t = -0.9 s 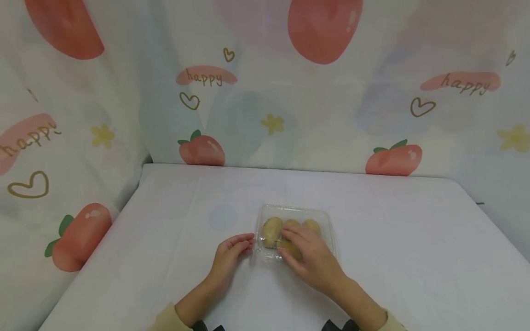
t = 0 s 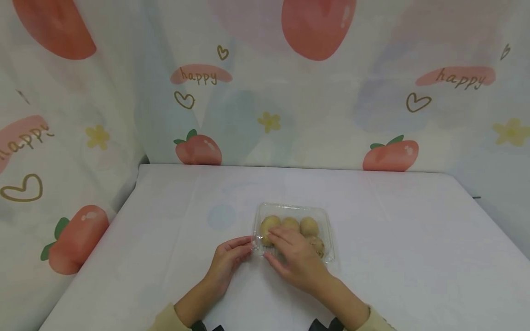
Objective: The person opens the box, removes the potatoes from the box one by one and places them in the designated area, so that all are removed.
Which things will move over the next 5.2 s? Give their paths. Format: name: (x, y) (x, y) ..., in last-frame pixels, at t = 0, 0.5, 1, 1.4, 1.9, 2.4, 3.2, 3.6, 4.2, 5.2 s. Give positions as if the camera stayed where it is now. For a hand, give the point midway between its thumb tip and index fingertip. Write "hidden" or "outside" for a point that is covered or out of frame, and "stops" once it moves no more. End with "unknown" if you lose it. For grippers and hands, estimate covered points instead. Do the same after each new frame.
right hand: (275, 245) (272, 246) (268, 244) (268, 244) (267, 243) (267, 243) (269, 243) (268, 241) (270, 241) (289, 242)

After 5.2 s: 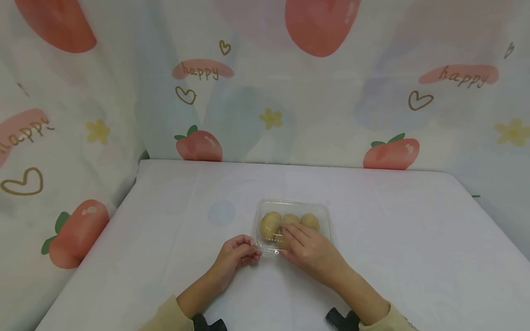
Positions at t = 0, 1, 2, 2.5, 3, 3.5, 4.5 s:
left hand: (265, 246) (265, 247) (293, 259) (324, 257) stops
right hand: (290, 239) (324, 245) (328, 247) stops

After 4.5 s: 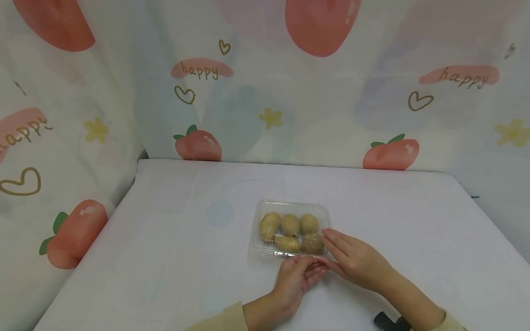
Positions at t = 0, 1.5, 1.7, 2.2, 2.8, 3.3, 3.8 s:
right hand: (331, 247) (332, 247) (332, 246) (333, 246) (333, 244) (333, 224) (339, 216)

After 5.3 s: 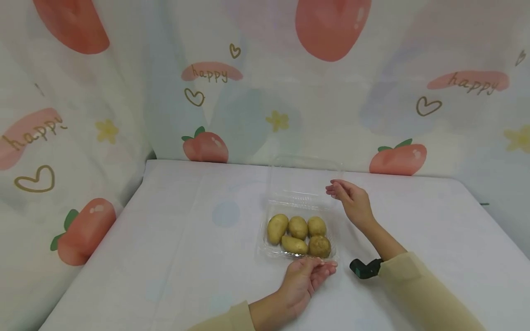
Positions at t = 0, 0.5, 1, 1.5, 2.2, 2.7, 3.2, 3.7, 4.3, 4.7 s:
left hand: (333, 261) (333, 260) (332, 260) (332, 260) (332, 260) (332, 259) (332, 259) (332, 270) (269, 234) (272, 237)
right hand: (341, 183) (339, 188) (336, 192) (336, 195) (334, 198) (334, 197) (335, 198) (335, 199) (335, 201) (338, 204)

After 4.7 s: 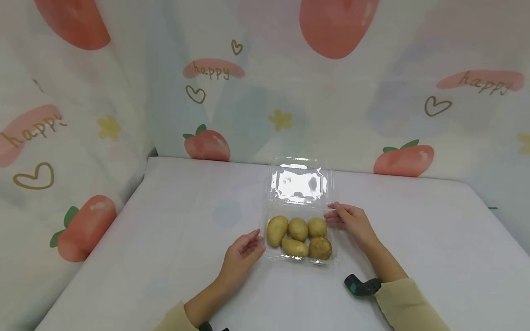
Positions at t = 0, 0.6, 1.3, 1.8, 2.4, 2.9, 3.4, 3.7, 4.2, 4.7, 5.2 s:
right hand: (340, 205) (328, 208) (325, 226) (329, 227) (327, 226) (327, 226) (327, 222) (327, 222) (325, 223) (325, 222) (325, 218)

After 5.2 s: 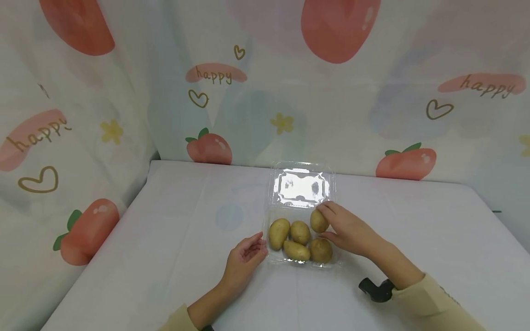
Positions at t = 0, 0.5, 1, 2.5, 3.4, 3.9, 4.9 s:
small round yellow potato: (319, 221) (323, 217) (325, 220) (350, 213) (354, 219) (353, 223) (351, 227)
right hand: (328, 222) (331, 220) (332, 222) (357, 215) (360, 221) (359, 224) (358, 228)

